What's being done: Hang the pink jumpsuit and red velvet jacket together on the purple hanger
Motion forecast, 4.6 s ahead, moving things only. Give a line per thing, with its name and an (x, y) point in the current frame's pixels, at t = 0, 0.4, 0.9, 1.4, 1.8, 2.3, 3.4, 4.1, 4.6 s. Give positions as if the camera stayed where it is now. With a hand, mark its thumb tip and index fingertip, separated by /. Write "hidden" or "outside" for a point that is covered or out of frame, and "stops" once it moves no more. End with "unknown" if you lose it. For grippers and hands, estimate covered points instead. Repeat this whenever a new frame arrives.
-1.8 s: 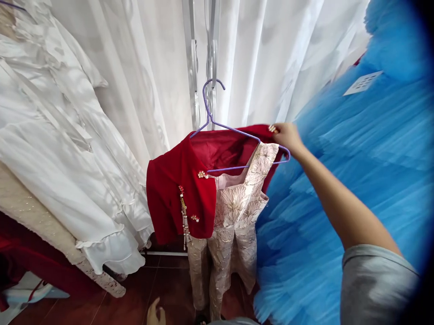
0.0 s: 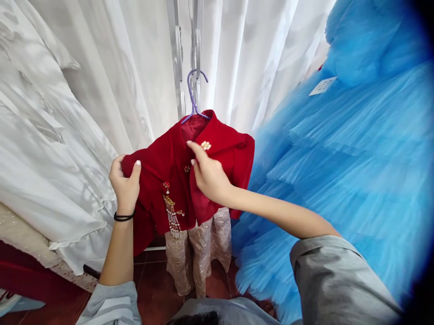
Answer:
red velvet jacket: (186, 172) (183, 171) (194, 173) (198, 178) (204, 175) (202, 174) (195, 173) (195, 173) (197, 178)
left hand: (139, 161)/(130, 156) (153, 165)/(142, 145) (196, 154)/(190, 158) (199, 154)/(194, 152) (203, 144)/(201, 143) (191, 169)/(185, 155) (186, 159)/(177, 160) (185, 152)/(190, 149) (160, 164)/(157, 143)
right hand: (197, 166)/(186, 145) (232, 184)/(228, 161) (235, 191)/(232, 184) (254, 197)/(259, 191) (166, 193)/(166, 179) (241, 203)/(235, 205) (197, 218)/(198, 216) (191, 218)/(192, 218) (218, 213)/(218, 209)

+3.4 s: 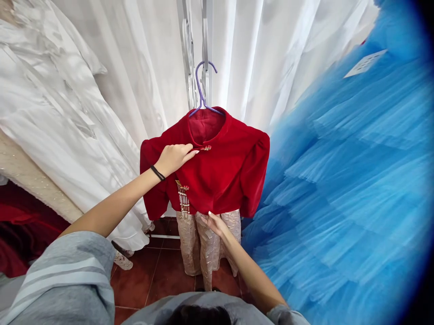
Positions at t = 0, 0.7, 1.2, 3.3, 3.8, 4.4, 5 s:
red velvet jacket: (205, 167) (205, 167) (206, 171) (254, 225) hidden hidden hidden
pink brocade jumpsuit: (205, 242) (205, 242) (205, 242) (208, 207) (203, 205) stops
left hand: (196, 152)/(188, 153) (195, 145)/(200, 143) (170, 156)/(168, 137) (175, 186)/(178, 187) (172, 184)/(172, 187) (146, 140)/(142, 129) (141, 155)/(146, 163)
right hand: (206, 212)/(208, 209) (201, 211)/(202, 211) (227, 207)/(228, 204) (260, 225)/(259, 225) unknown

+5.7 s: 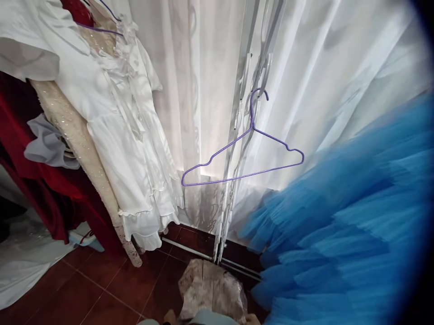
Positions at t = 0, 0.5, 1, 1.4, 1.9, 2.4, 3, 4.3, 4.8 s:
pink brocade jumpsuit: hidden hidden (209, 278) (207, 249) (221, 236) (244, 228) (235, 228) (232, 224) (232, 224)

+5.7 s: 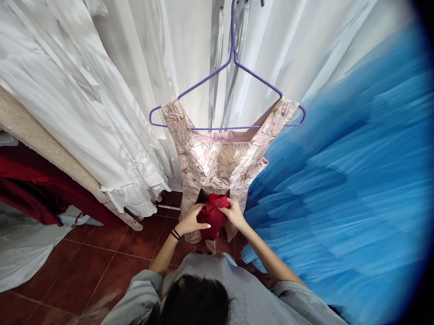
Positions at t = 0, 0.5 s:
red velvet jacket: (214, 215) (221, 204)
left hand: (210, 222)/(208, 206) (187, 184)/(192, 189)
right hand: (217, 205)/(216, 206) (254, 168)/(255, 171)

